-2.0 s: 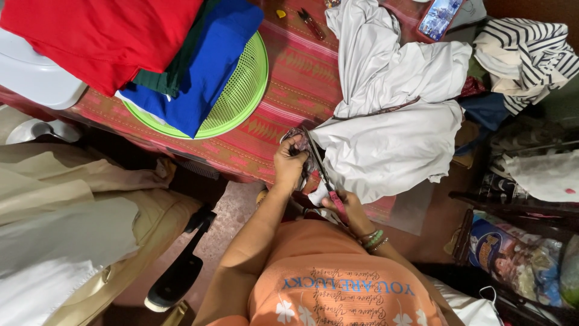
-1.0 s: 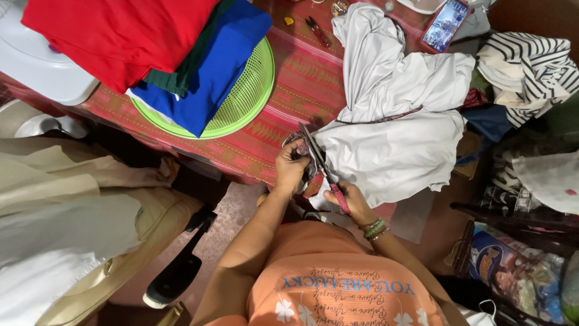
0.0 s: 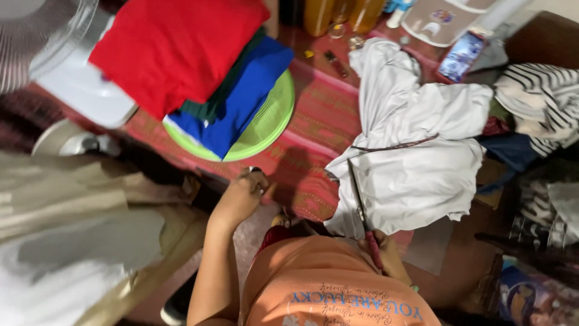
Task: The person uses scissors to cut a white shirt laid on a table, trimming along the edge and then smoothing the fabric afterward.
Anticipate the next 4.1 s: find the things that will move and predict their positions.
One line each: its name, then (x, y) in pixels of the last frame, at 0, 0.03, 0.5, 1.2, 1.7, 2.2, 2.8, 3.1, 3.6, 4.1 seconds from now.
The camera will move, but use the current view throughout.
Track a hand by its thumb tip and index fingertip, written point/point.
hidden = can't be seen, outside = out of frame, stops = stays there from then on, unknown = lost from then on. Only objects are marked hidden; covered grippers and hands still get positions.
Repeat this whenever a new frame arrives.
scissors with pink and black handles: (364, 219) (364, 221) (384, 232) (370, 274) (400, 247) (399, 242) (413, 246) (423, 243) (398, 215) (401, 191)
white shirt with patterned lining: (409, 143) (409, 143) (409, 143) (409, 143) (409, 143) (409, 143) (415, 156) (393, 146) (348, 140) (334, 141)
patterned fabric scrap: (257, 178) (261, 176) (353, 126) (419, 54) (401, 26) stops
left hand: (257, 188)/(266, 188) (261, 184)/(270, 184) (337, 131)/(346, 138) (397, 67)/(411, 47) (316, 153)/(314, 147) (307, 142)/(303, 137) (364, 168)/(360, 163) (252, 144)/(250, 148) (260, 157)/(255, 148) (330, 184)/(318, 152)
right hand: (358, 241)/(362, 241) (357, 241)/(362, 242) (380, 251)/(370, 254) (360, 305)/(366, 306) (383, 270)/(395, 281) (376, 260)/(388, 273) (387, 260)/(392, 271) (396, 253)/(404, 265) (396, 238)/(392, 238) (389, 214)/(400, 223)

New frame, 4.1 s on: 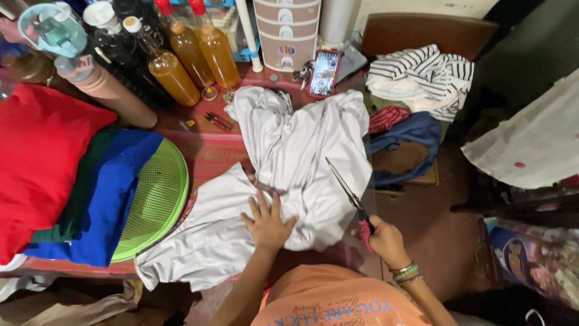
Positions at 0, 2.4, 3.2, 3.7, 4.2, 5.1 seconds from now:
scissors with pink and black handles: (356, 202) (270, 225) (342, 192) (332, 168) (328, 135) (328, 135)
white shirt with patterned lining: (282, 181) hidden (229, 200) (218, 212) (227, 234) (225, 207)
right hand: (354, 227)/(367, 230) (283, 229)/(285, 230) (350, 215)/(361, 221) (338, 196)/(356, 187) (309, 189)/(308, 179) (314, 225)/(312, 216)

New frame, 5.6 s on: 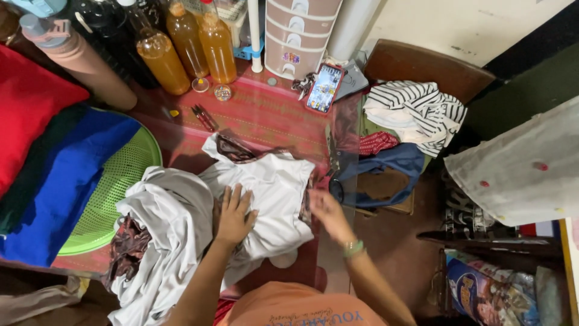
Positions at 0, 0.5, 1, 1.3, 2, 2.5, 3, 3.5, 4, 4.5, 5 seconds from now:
white shirt with patterned lining: (213, 220) (208, 221) (208, 219) (212, 220) (217, 215) (216, 217) (245, 229) (238, 174) (232, 153) (229, 149) (231, 148)
left hand: (257, 210)/(251, 191) (255, 200)/(247, 181) (257, 194)/(254, 187) (252, 210)/(250, 196) (291, 179)/(296, 169) (310, 173)/(309, 159) (204, 265)/(191, 229) (132, 150)/(132, 116) (159, 136)/(157, 116) (210, 190)/(207, 189) (207, 170)/(205, 169)
right hand: (307, 206)/(309, 192) (292, 181)/(291, 177) (300, 224)/(299, 224) (307, 212)/(309, 201) (324, 202)/(324, 186) (312, 192)/(320, 180) (410, 183)/(406, 180) (438, 170)/(440, 171) (339, 217)/(339, 220) (331, 211)/(335, 208) (324, 206)/(330, 200)

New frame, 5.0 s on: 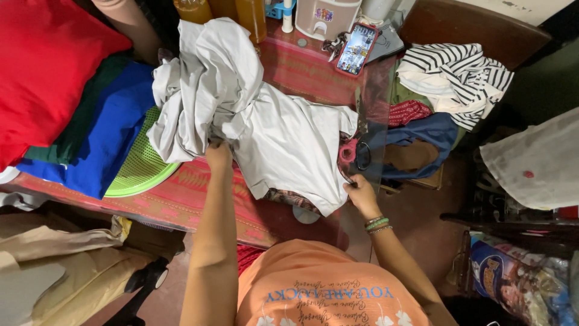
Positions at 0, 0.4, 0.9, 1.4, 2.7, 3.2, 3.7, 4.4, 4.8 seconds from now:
left hand: (228, 141)/(226, 141) (236, 144)/(232, 143) (220, 154)/(215, 148) (237, 156)/(200, 128) (257, 186)/(249, 164) (258, 210)/(251, 203) (247, 208)/(247, 207) (251, 201)/(236, 177) (257, 171)/(250, 149)
right hand: (343, 183)/(349, 177) (343, 181)/(347, 181) (358, 175)/(360, 177) (374, 164)/(386, 158) (298, 200)/(292, 181) (304, 202)/(301, 186) (301, 198)/(301, 196) (294, 203)/(286, 183) (294, 174)/(289, 157)

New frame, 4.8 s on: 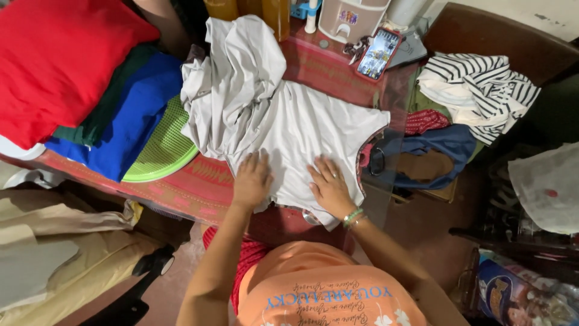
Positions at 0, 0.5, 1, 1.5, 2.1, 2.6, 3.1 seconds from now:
scissors with pink and black handles: (375, 149) (375, 149) (375, 149) (375, 149) (392, 152) (399, 165) (406, 207)
left hand: (272, 177)/(268, 154) (268, 166)/(254, 144) (270, 166)/(255, 143) (267, 161)/(252, 141) (326, 213)/(326, 198) (329, 216)/(330, 209) (340, 206)/(346, 201)
right hand: (310, 183)/(307, 165) (299, 169)/(297, 147) (304, 163)/(300, 142) (319, 206)/(320, 184) (382, 170)/(391, 157) (391, 190)/(400, 184) (400, 240)/(410, 233)

